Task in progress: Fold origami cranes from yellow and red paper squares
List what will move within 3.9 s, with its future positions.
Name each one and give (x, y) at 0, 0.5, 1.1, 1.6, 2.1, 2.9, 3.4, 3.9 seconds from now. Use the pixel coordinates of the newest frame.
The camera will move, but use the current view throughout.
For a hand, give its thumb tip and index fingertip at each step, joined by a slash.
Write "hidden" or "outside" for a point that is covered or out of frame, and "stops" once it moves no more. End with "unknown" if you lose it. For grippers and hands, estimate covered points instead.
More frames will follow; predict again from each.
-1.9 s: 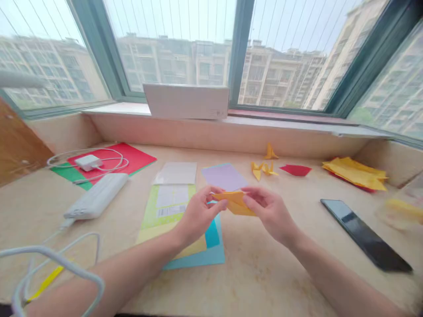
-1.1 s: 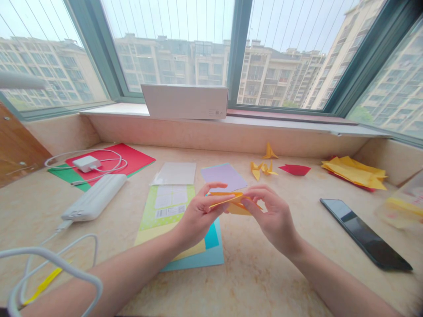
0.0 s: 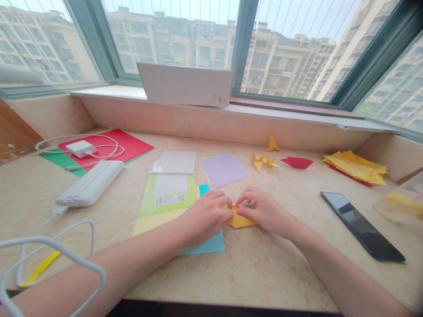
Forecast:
right hand: (239, 209)/(237, 209) (240, 212)/(236, 210) (243, 214)/(236, 213) (243, 216)/(238, 216) (243, 217)/(237, 216) (243, 217)/(238, 220) (249, 221)/(241, 220) (253, 222)/(240, 218)

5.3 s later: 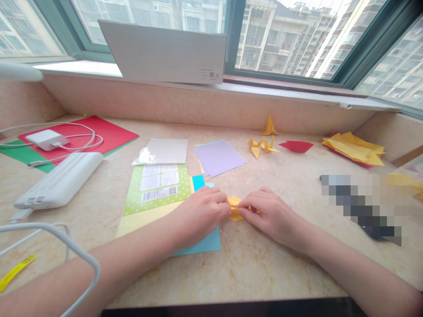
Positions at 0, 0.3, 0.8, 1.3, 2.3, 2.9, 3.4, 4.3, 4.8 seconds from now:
left hand: (231, 212)/(229, 218) (231, 212)/(223, 220) (229, 209)/(227, 212) (230, 212)/(226, 217) (231, 219)/(232, 218) (227, 209)/(223, 214) (231, 203)/(228, 204) (228, 204)/(223, 204) (224, 201)/(226, 200)
right hand: (240, 209)/(239, 216) (240, 214)/(242, 224) (240, 209)/(243, 214) (240, 213)/(237, 219) (243, 222)/(235, 216) (242, 212)/(241, 214) (239, 198)/(235, 203) (235, 205)/(233, 203) (236, 214)/(232, 217)

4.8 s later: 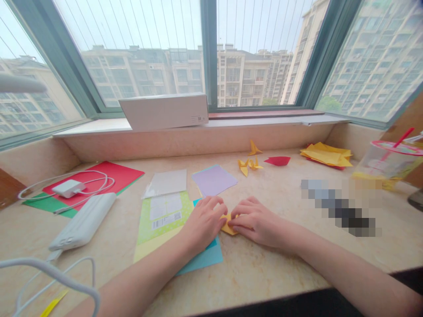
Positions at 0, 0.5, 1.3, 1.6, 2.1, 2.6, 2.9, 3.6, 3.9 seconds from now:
partly folded yellow origami paper: (229, 225) (232, 219) (233, 218) (232, 217) (233, 216) (233, 216) (234, 216) (231, 217) (228, 218)
left hand: (224, 219)/(225, 217) (227, 236)/(226, 241) (232, 225)/(230, 232) (230, 224)/(228, 232) (230, 220)/(227, 227) (232, 232)/(237, 230) (237, 250)/(234, 223) (236, 253)/(231, 234) (231, 245)/(225, 244)
right hand: (234, 228)/(232, 232) (240, 232)/(237, 235) (238, 221)/(239, 224) (238, 219)/(236, 220) (238, 217)/(235, 215) (236, 217)/(237, 214) (235, 218)/(236, 214) (235, 219)/(235, 226) (236, 218)/(233, 223)

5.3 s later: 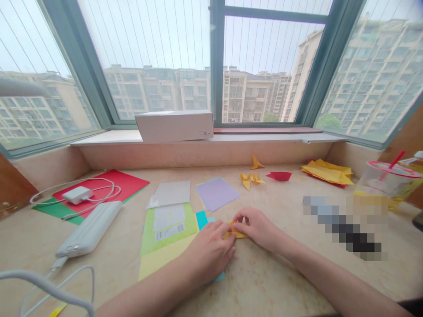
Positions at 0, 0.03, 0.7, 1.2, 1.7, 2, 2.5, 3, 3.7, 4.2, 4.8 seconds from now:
left hand: (234, 248)/(236, 242) (235, 249)/(236, 243) (239, 258)/(236, 249) (238, 252)/(235, 248) (239, 254)/(238, 245) (239, 255)/(237, 246) (239, 250)/(236, 246) (236, 244)/(238, 245) (232, 252)/(241, 241) (234, 251)/(240, 246) (236, 254)/(245, 245)
right hand: (236, 226)/(234, 226) (236, 226)/(235, 227) (238, 223)/(237, 230) (238, 225)/(237, 231) (241, 229)/(237, 233) (243, 231)/(234, 234) (246, 232)/(236, 233) (243, 238)/(244, 241) (245, 241)/(248, 247) (243, 239)/(246, 246) (242, 240)/(242, 245)

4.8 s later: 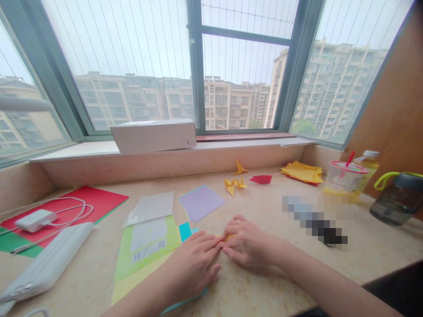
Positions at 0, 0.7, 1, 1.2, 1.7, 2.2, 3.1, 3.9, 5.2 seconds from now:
partly folded yellow origami paper: (225, 240) (223, 240) (221, 244) (222, 242) (220, 243) (217, 222) (215, 208) (221, 214) (220, 215)
left hand: (219, 266)/(228, 255) (215, 254)/(225, 251) (212, 255)/(225, 248) (215, 258)/(227, 254) (210, 246)/(219, 240) (195, 215)/(199, 216) (219, 215)/(225, 215) (223, 223)/(227, 230) (223, 221)/(230, 223)
right hand: (226, 249)/(227, 255) (226, 249)/(230, 256) (226, 247)/(227, 256) (228, 248)/(229, 257) (226, 260)/(223, 254) (227, 221)/(221, 221) (223, 218)/(220, 207) (224, 217)/(221, 208) (226, 221)/(220, 217)

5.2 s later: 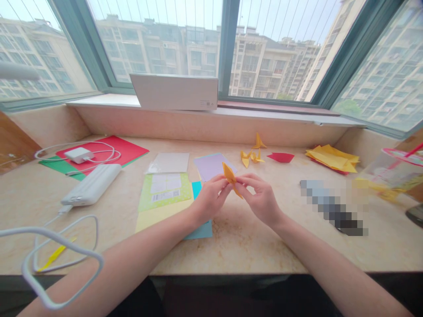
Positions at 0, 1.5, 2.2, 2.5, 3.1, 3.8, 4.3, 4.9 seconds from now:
left hand: (233, 184)/(239, 188) (235, 188)/(239, 193) (234, 185)/(240, 188) (236, 187)/(241, 190) (234, 186)/(237, 194) (237, 183)/(225, 179) (235, 187)/(233, 186) (234, 183)/(231, 183)
right hand: (236, 185)/(231, 180) (237, 185)/(237, 180) (234, 190)/(230, 185) (235, 192)/(232, 185) (239, 183)/(235, 180) (240, 185)/(237, 185) (236, 184)/(237, 186) (237, 189)/(230, 188)

